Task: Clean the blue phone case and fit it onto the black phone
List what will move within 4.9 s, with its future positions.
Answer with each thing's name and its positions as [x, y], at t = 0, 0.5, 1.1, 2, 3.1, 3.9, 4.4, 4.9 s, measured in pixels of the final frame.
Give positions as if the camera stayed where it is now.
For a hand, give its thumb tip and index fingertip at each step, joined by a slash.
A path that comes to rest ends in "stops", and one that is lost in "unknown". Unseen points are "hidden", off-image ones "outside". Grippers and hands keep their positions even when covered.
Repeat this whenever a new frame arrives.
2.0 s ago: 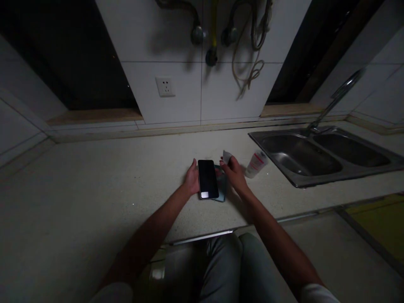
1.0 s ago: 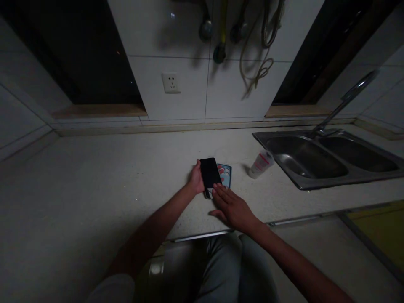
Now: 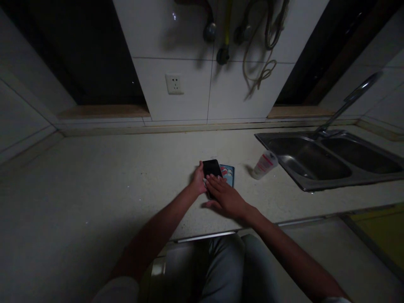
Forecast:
small white cleaning wipe: [206, 180] [219, 179] [220, 174] [222, 167] [224, 164] [217, 164] [222, 161] [213, 159]
left hand: [202, 162]/[221, 164] [203, 160]/[220, 164] [202, 160]/[218, 162] [206, 160]/[219, 163] [209, 162]/[221, 163] [203, 155]/[218, 164] [214, 158]/[221, 164] [212, 161]/[215, 165]
right hand: [205, 206]/[203, 183] [218, 202]/[216, 179] [200, 188]/[200, 171] [220, 184]/[219, 169] [226, 164]/[219, 158] [224, 164]/[217, 161] [226, 158]/[225, 155] [218, 169]/[213, 158]

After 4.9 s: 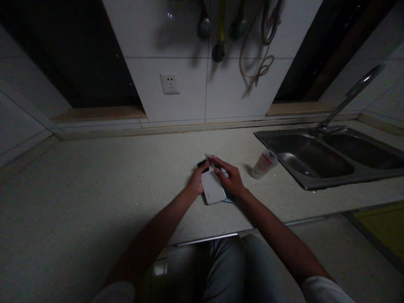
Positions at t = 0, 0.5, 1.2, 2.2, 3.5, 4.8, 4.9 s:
small white cleaning wipe: [210, 161] [209, 182] [218, 163] [222, 175] [217, 166] [210, 190] [214, 199]
left hand: [210, 162]/[213, 166] [200, 159]/[216, 164] [203, 159]/[221, 163] stops
right hand: [215, 170]/[210, 159] [215, 198]/[204, 192] [213, 187]/[219, 164] [217, 206]/[220, 180] [212, 190]/[213, 168] [205, 216]/[201, 194] [211, 222]/[204, 203]

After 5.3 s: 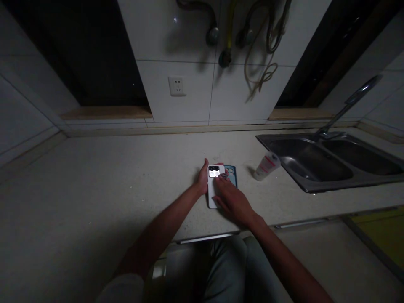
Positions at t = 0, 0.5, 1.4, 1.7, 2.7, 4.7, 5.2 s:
black phone with white back: [217, 185] [218, 185] [213, 180] [212, 179] [207, 178] [217, 177] [219, 181]
small white cleaning wipe: [223, 177] [216, 202] [219, 192] [220, 188] [208, 192] hidden hidden
left hand: [207, 159]/[224, 164] [207, 159]/[223, 165] [200, 163]/[214, 162] [198, 163]/[214, 162] [199, 162]/[208, 165] [211, 159]/[214, 169] [218, 164]/[215, 177]
right hand: [215, 198]/[212, 179] [221, 220]/[209, 212] [217, 203]/[208, 193] [227, 194]/[222, 191] [210, 198]/[205, 190] [247, 180]/[243, 177] [243, 181]/[239, 175]

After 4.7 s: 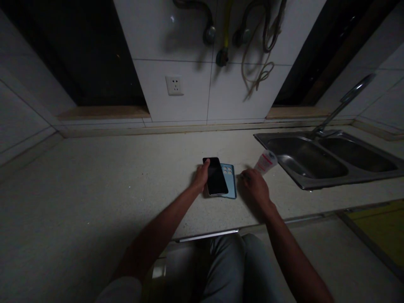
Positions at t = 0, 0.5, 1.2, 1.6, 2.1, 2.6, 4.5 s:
blue phone case: [229, 181] [229, 181] [227, 187] [221, 184] [220, 194] [221, 189] [217, 193]
left hand: [210, 158]/[212, 168] [217, 163]/[213, 175] [211, 169]/[213, 164] [210, 166]/[210, 163] [208, 167]/[208, 163] [209, 158]/[210, 161] [214, 163]/[212, 166]
right hand: [245, 178]/[242, 175] [241, 179]/[238, 173] [225, 177]/[222, 176] [220, 178]/[218, 174] [219, 183]/[214, 173] [223, 176]/[221, 166] [223, 173]/[219, 172]

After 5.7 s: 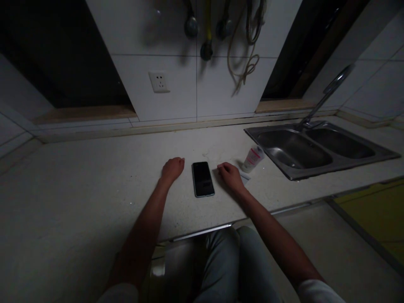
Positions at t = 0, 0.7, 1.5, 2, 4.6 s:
black phone with white back: [203, 179] [203, 179] [201, 173] [200, 172] [197, 171]
blue phone case: [204, 194] [204, 194] [203, 191] [203, 190] [203, 169]
left hand: [184, 159]/[183, 166] [188, 163]/[184, 171] [202, 167]/[208, 166] [197, 157]/[206, 163] [185, 157]/[193, 160]
right hand: [219, 165]/[218, 171] [217, 168]/[214, 171] [214, 168]/[211, 162] [219, 163]/[219, 160] [206, 182]/[203, 181]

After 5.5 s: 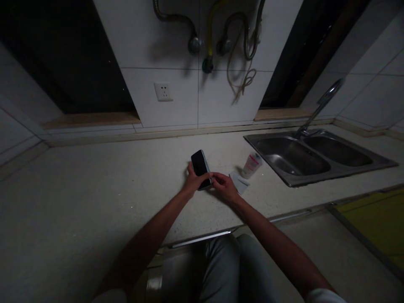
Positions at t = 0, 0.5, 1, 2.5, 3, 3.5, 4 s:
black phone with white back: [201, 169] [200, 170] [198, 170] [198, 176] [186, 168] [184, 171] [181, 178]
blue phone case: [206, 166] [200, 165] [198, 165] [215, 166] [212, 169] [207, 175] [205, 177]
right hand: [210, 180]/[207, 176] [207, 182]/[202, 170] [203, 181]/[199, 179] [225, 169]/[223, 174] [222, 173]/[221, 170] [214, 181]/[213, 174] [214, 183]/[212, 176]

